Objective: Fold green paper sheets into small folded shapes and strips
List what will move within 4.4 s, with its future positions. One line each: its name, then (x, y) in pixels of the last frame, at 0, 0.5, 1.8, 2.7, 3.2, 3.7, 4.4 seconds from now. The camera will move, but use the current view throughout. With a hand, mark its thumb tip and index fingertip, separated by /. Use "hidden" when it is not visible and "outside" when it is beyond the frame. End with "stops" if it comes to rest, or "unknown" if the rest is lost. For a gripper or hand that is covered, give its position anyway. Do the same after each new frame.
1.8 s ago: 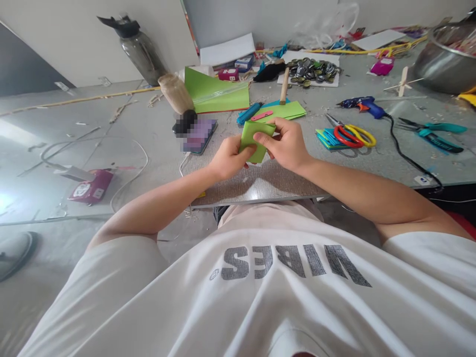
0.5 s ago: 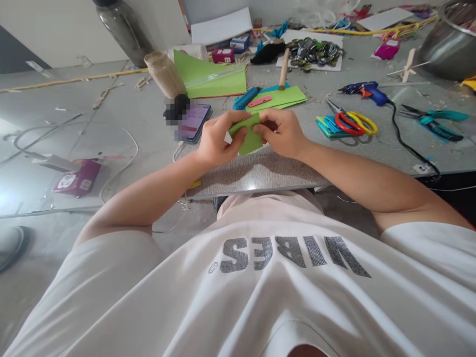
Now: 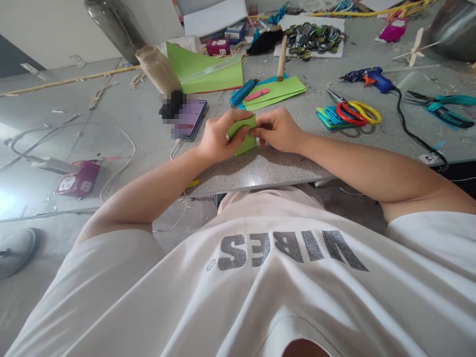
small folded green paper: (245, 136) (243, 127) (238, 84) (239, 95) (253, 116) (253, 130) (250, 130)
left hand: (251, 134)/(247, 120) (246, 118)/(236, 117) (259, 115)/(245, 125) (258, 125)/(243, 142) (251, 137)/(233, 141) (242, 131)/(247, 117) (247, 129)/(246, 119)
right hand: (241, 134)/(256, 138) (243, 131)/(263, 130) (250, 98)/(265, 109) (252, 113)/(267, 142) (251, 120)/(259, 116) unknown

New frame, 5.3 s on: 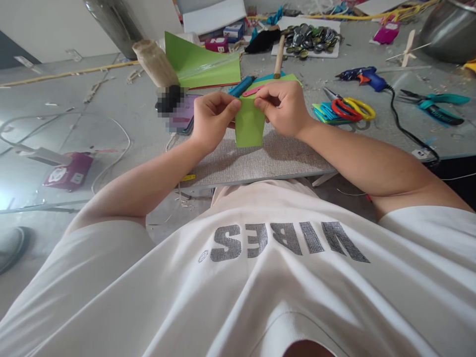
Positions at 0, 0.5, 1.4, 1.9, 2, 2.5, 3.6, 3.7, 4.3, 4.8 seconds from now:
small folded green paper: (250, 122) (253, 112) (261, 87) (255, 95) (254, 96) (253, 100) (250, 101) (253, 105) (254, 102) (258, 117)
left hand: (241, 101)/(235, 109) (245, 108)/(235, 116) (252, 124)/(236, 101) (245, 121)/(239, 95) (246, 121)/(240, 95) (251, 123)/(243, 99) (241, 101)/(233, 108) (243, 105)/(235, 108) (241, 103)/(225, 110) (241, 128)/(232, 102)
right hand: (239, 98)/(256, 107) (244, 88)/(259, 104) (270, 68)/(273, 78) (260, 80)/(267, 85) (259, 83)/(267, 85) (256, 94)/(263, 97) (244, 100)/(257, 87) (246, 100)/(258, 93) (251, 98)/(262, 91) (249, 110)/(254, 75)

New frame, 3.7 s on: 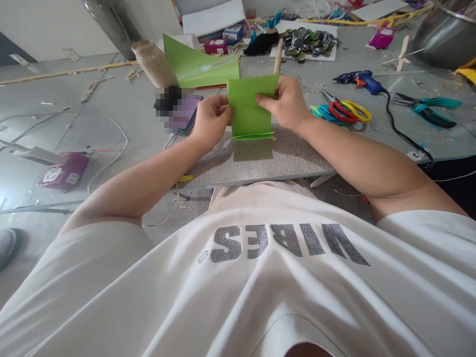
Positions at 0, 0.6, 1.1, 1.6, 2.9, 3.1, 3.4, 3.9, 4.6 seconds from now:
small folded green paper: (251, 106) (252, 104) (256, 118) (248, 123) (250, 141) (249, 138) (250, 135) (252, 139) (249, 139)
left hand: (242, 106)/(233, 109) (239, 104)/(224, 111) (239, 129)/(231, 103) (230, 131)/(227, 122) (238, 161)/(245, 137) (237, 160)/(244, 136) (239, 157)/(243, 137) (242, 161)/(243, 137) (243, 175)/(247, 155)
right hand: (244, 102)/(256, 95) (249, 100)/(260, 93) (247, 111)/(252, 77) (245, 142)/(239, 126) (259, 167)/(249, 150) (255, 170)/(247, 154) (249, 167)/(249, 157) (252, 168)/(249, 157) (254, 173)/(254, 163)

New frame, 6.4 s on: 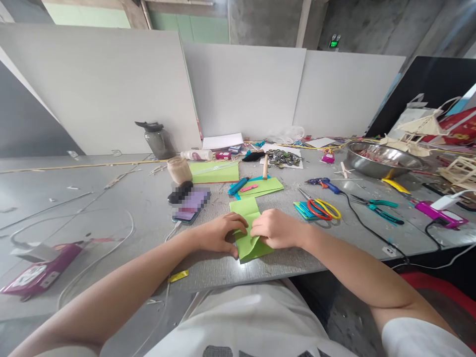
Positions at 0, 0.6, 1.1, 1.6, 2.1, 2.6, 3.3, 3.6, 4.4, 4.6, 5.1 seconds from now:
left hand: (241, 264)/(245, 239) (241, 245)/(240, 243) (241, 244)/(237, 243) (244, 243)/(235, 242) (245, 241)/(234, 239) (240, 235)/(238, 236) (243, 237)/(241, 235) (243, 239)/(242, 234) (242, 240)/(243, 234) (242, 241)/(244, 232) (250, 243)/(248, 215)
right hand: (256, 235)/(254, 239) (251, 230)/(251, 236) (260, 228)/(251, 232) (258, 225)/(249, 219) (256, 223)/(249, 216) (254, 229)/(249, 231) (255, 231)/(248, 241) (256, 231)/(247, 241) (251, 232)/(245, 233) (251, 228)/(243, 230) (248, 222)/(246, 206)

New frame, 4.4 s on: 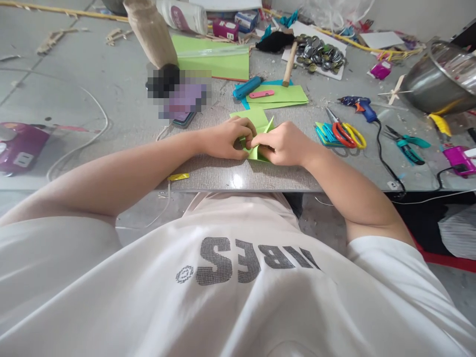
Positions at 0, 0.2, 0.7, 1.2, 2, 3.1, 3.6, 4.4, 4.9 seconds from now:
small folded green paper: (256, 137) (255, 136) (255, 136) (257, 136) (256, 135) (256, 136) (257, 136) (266, 154) (265, 150)
left hand: (244, 157)/(245, 150) (244, 157)/(246, 149) (253, 159)/(254, 130) (245, 158)/(258, 130) (245, 156)/(257, 145) (247, 153)/(255, 129) (249, 153)/(257, 130) (257, 196)/(275, 184) (251, 197)/(279, 182)
right hand: (256, 149)/(248, 150) (257, 145)/(246, 146) (253, 139)/(253, 119) (254, 140)/(260, 139) (258, 132)/(261, 140) (258, 139)/(262, 142) (255, 142)/(262, 133) (268, 148)/(272, 144) (294, 157)/(285, 129)

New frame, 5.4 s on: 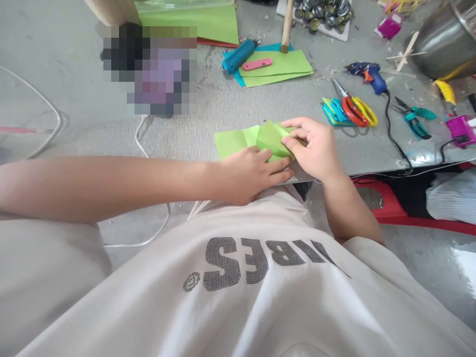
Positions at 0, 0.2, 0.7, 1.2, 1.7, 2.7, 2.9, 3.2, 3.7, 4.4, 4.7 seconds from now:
left hand: (260, 187)/(288, 178) (259, 188)/(290, 179) (261, 189)/(286, 179) (263, 180)/(288, 175) (259, 182)/(289, 182) (252, 184)/(271, 162) (253, 186)/(272, 161) (252, 185)/(270, 154) (256, 187)/(270, 152) stops
right hand: (278, 138)/(277, 128) (280, 137)/(282, 139) (278, 139)/(283, 146) (272, 148)/(279, 149) (271, 147)/(276, 150) (270, 145)/(276, 125) (275, 144)/(277, 126) (286, 152)/(277, 131) (287, 161)/(290, 120) (286, 170)/(277, 158) (275, 167)/(278, 156)

